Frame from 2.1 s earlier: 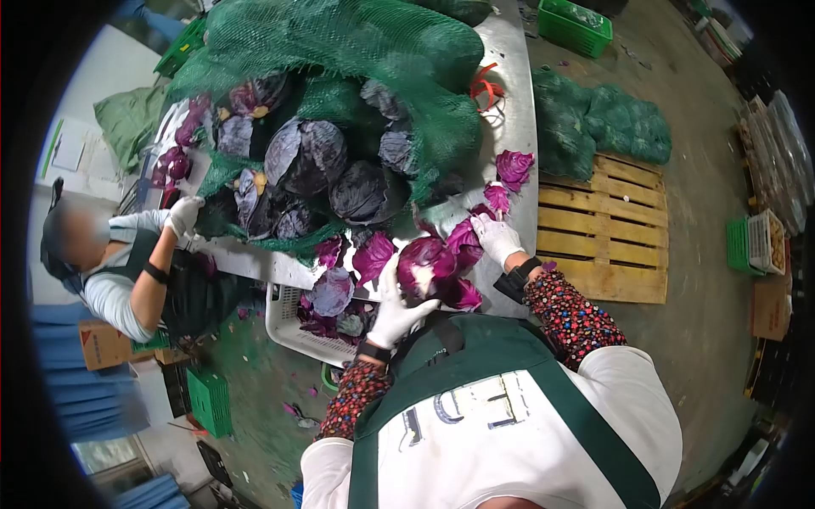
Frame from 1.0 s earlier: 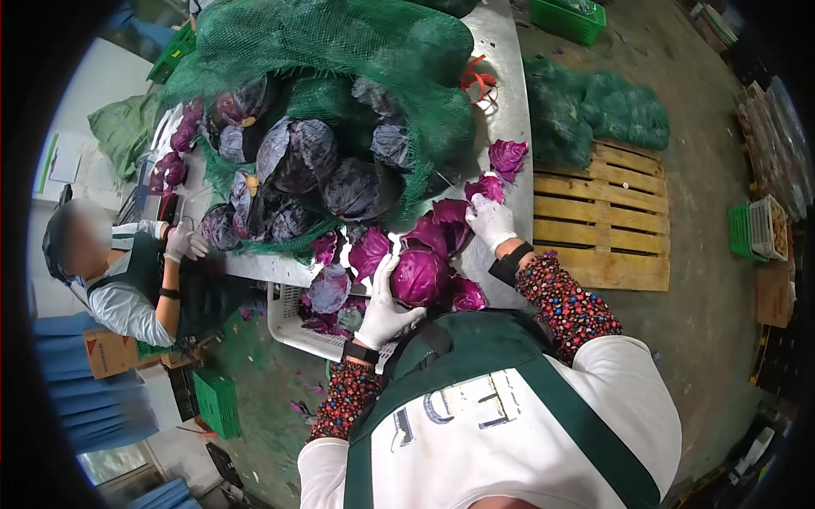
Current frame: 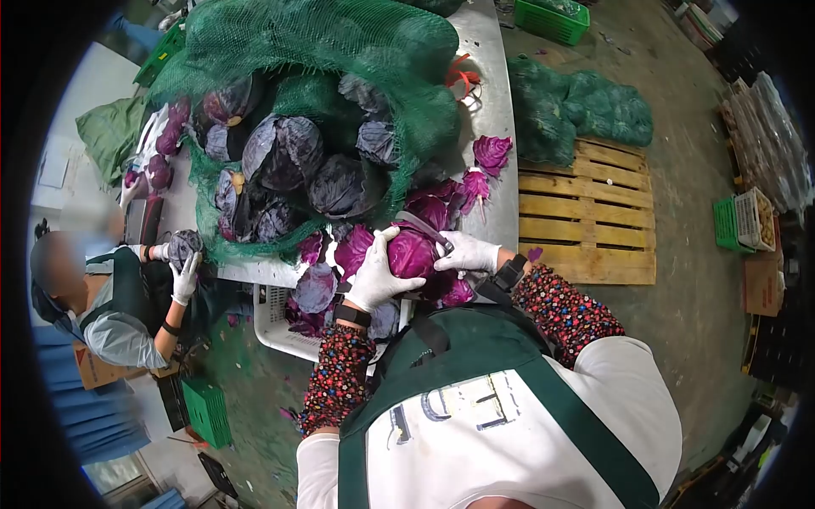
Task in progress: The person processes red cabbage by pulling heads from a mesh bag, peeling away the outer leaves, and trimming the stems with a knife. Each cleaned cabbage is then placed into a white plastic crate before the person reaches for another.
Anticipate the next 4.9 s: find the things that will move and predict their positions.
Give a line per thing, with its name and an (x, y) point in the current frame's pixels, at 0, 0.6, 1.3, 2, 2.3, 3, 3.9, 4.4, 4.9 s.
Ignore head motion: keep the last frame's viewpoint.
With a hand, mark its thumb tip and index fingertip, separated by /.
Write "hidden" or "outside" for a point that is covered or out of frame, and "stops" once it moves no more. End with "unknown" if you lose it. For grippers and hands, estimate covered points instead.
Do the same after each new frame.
red cabbage head: (411, 253) (408, 267) (396, 267) (351, 267) (364, 270) (346, 262) (325, 317) (333, 322) (168, 250)
curved knife: (427, 229) (407, 211) (397, 223) (379, 210) (395, 184) (378, 216) (354, 228) (365, 248) (426, 224)
left hand: (420, 280)/(394, 229) (425, 291)/(389, 243) (417, 287)/(384, 240) (372, 282)/(334, 241) (372, 289)/(339, 240) (369, 278)/(304, 242) (331, 286)/(358, 265) (324, 290)/(349, 268) (171, 269)/(181, 234)
right hand: (434, 269)/(444, 256) (416, 238)/(418, 221) (418, 230)/(421, 225) (390, 261)/(395, 219) (409, 208)/(418, 205) (392, 262)/(400, 237) (370, 283)/(356, 252) (380, 310)/(370, 282) (426, 262)/(429, 255)

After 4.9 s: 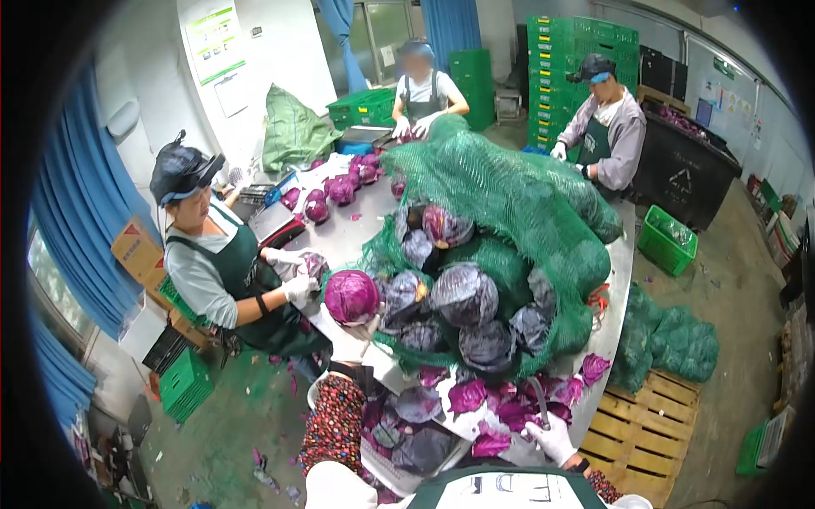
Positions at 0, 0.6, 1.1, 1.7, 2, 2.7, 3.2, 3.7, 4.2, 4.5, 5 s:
red cabbage head: (352, 296) (347, 271) (386, 240) hidden hidden hidden hidden hidden hidden hidden hidden
large red cabbage head: (463, 294) (463, 294) (463, 294) (463, 294) (463, 294) (483, 332) (530, 405) (535, 405) (512, 418) (520, 413) (524, 412)
curved knife: (540, 401) (522, 406) (520, 380) (515, 336) (512, 315) (529, 325) (556, 395) (586, 366) (598, 382) (541, 419) (533, 427)
pile of purple cabbage leaves: (509, 410) (509, 410) (538, 407) (393, 424) (376, 420) stops
left hand: (334, 307)/(354, 289) (346, 280)/(346, 278) (510, 415)/(517, 383) (393, 448)/(394, 427) (434, 353)/(425, 334) (473, 347)/(447, 323) (529, 409)/(528, 369) (552, 402)/(537, 355) (511, 444)/(500, 401) (523, 434)/(511, 391) (523, 433)/(516, 391)
right hand: (527, 426)/(529, 423) (513, 423)/(522, 421) (575, 378)/(582, 363) (460, 441)/(455, 419) (506, 335)/(503, 335) (508, 354)/(516, 332) (537, 424)/(552, 393) (579, 381)/(582, 374) (588, 383)/(603, 371) (543, 433)/(552, 414) (533, 437)/(539, 432)

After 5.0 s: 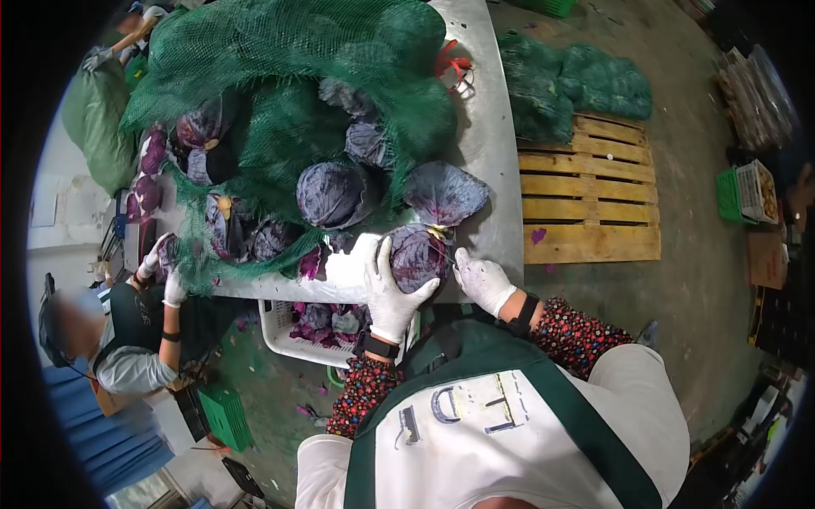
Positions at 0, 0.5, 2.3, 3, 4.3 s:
large red cabbage head: (416, 257) (422, 260) (301, 361) (417, 282) (416, 274)
curved knife: (450, 257) (449, 242) hidden (431, 243) (430, 230)
large dusky outer cabbage leaf: (446, 193) (446, 193) (381, 244) hidden hidden
left hand: (432, 282)/(388, 239) (442, 287)/(402, 241) (334, 367)/(301, 350) (417, 300)/(383, 247) (410, 277)/(391, 249)
right hand: (456, 269)/(461, 259) (466, 267)/(468, 270) (387, 287)/(386, 261) (457, 270)/(458, 240) (441, 245)/(452, 215)

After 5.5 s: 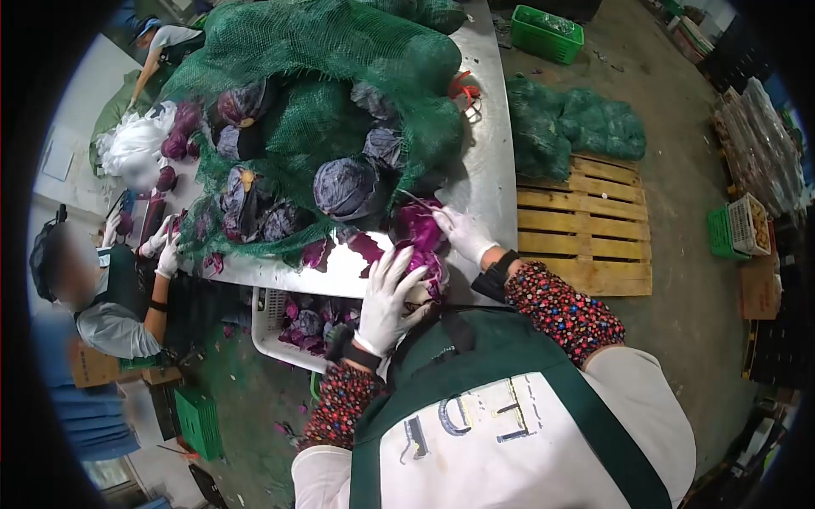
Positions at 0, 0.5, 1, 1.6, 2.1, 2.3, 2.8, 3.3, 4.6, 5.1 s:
large red cabbage head: (418, 275) (409, 271) (419, 253) (391, 256) (431, 236) (437, 234) (448, 239) (421, 252) (422, 247) (429, 244)
curved knife: (423, 205) (417, 260) (431, 229) (420, 205) (443, 214) (452, 217) (453, 203) (427, 209) (455, 224) (457, 238)
left hand: (422, 307)/(413, 261) (426, 286)/(386, 251) (437, 268)/(396, 238) (381, 260)/(364, 255) (439, 270)/(420, 213) (446, 267)/(426, 211) (457, 261)/(432, 214) (416, 296)/(413, 232) (430, 275)/(400, 221) (435, 275)/(411, 213)
right hand: (437, 215)/(438, 214) (435, 270)/(439, 236) (439, 253)/(444, 243) (426, 220)/(429, 227) (456, 236)/(462, 213) (457, 245)/(466, 215) (464, 224)/(472, 228) (442, 222)/(449, 228) (452, 235)/(464, 230) (457, 261)/(467, 248)

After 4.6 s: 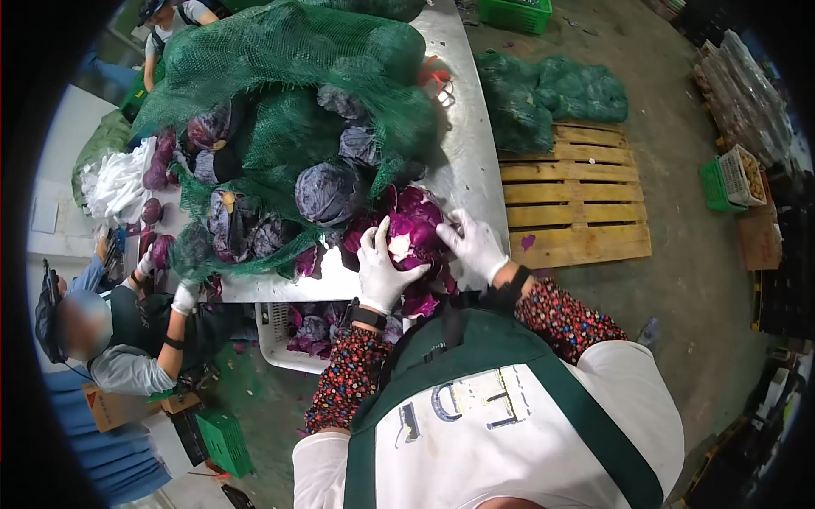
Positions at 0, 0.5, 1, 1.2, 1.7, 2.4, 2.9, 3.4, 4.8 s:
large red cabbage head: (410, 242) (418, 238) (414, 247) (409, 244) (400, 243) (403, 249) (365, 253) (263, 316) (236, 330)
curved knife: (439, 214) (445, 227) (431, 222) (425, 220) (407, 211) (428, 213) (402, 211) (363, 228) hidden
pile of purple cabbage leaves: (401, 206) (401, 206) (401, 206) (401, 206) (401, 206) (401, 206) (401, 206) (401, 206) (304, 326)
left hand: (421, 268)/(384, 219) (427, 267)/(394, 209) (426, 271)/(385, 219) (424, 270)/(383, 218) (423, 271)/(365, 228) (414, 276)/(387, 224) (368, 265)/(340, 240) (246, 346)/(258, 302) (223, 355)/(238, 311)
right hand: (437, 226)/(450, 219) (447, 250)/(456, 236) (429, 254)/(438, 226) (430, 241)/(435, 232) (415, 234)/(425, 210) (424, 227)/(423, 229) (406, 236)/(407, 229) (345, 265)/(345, 260) (350, 303)/(330, 280)

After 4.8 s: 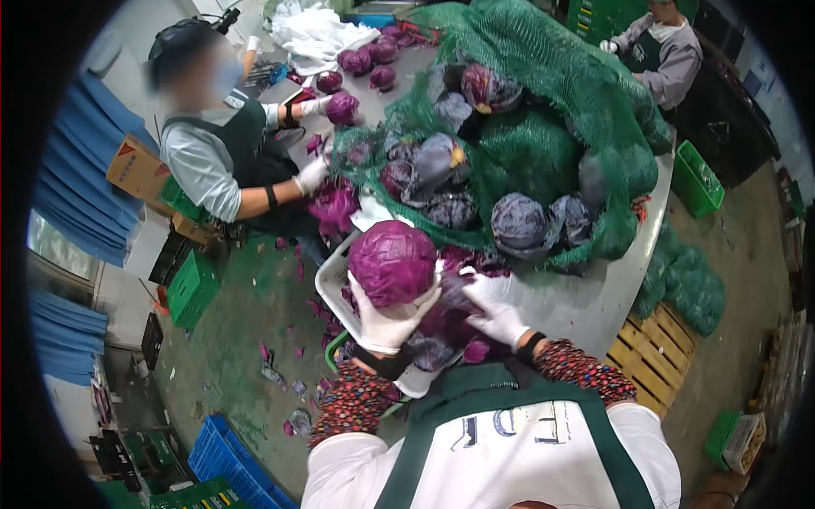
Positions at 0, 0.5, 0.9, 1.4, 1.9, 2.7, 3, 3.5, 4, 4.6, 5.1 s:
large red cabbage head: (392, 262) (364, 75) (374, 107) (416, 76) hidden hidden hidden hidden hidden hidden hidden
dark red cabbage head: (522, 225) (522, 225) (522, 225) (522, 225) (517, 243) (501, 305) (522, 312) (515, 308) (517, 304) (501, 304) (504, 304)
curved knife: hidden (536, 299) (578, 320) (550, 290) (562, 272) (544, 312) (590, 268) (532, 314) (527, 300) (540, 297) (549, 281)
pile of purple cabbage leaves: (448, 312) (495, 312) stops
gray-green outer cabbage leaf: hidden hidden hidden hidden hidden hidden (570, 271) (603, 288) stops
left hand: (354, 268)/(405, 248) (329, 70)/(356, 72) (359, 92)/(365, 113) (452, 98)/(449, 87) (523, 238)/(522, 222) (507, 319)/(509, 281) (521, 336)/(529, 289) (528, 329)/(509, 285) (528, 323)/(512, 277) (512, 324)/(498, 281) (507, 325)/(495, 276)
right hand: (471, 319)/(471, 289) (534, 317)/(530, 305) (570, 334)/(567, 326) (549, 298)/(549, 295) (556, 291)/(554, 287) (541, 309)/(538, 297) (581, 288)/(586, 288) (547, 334)/(551, 318) (547, 321)/(546, 309) (554, 313)/(555, 312) (552, 303)/(552, 293)

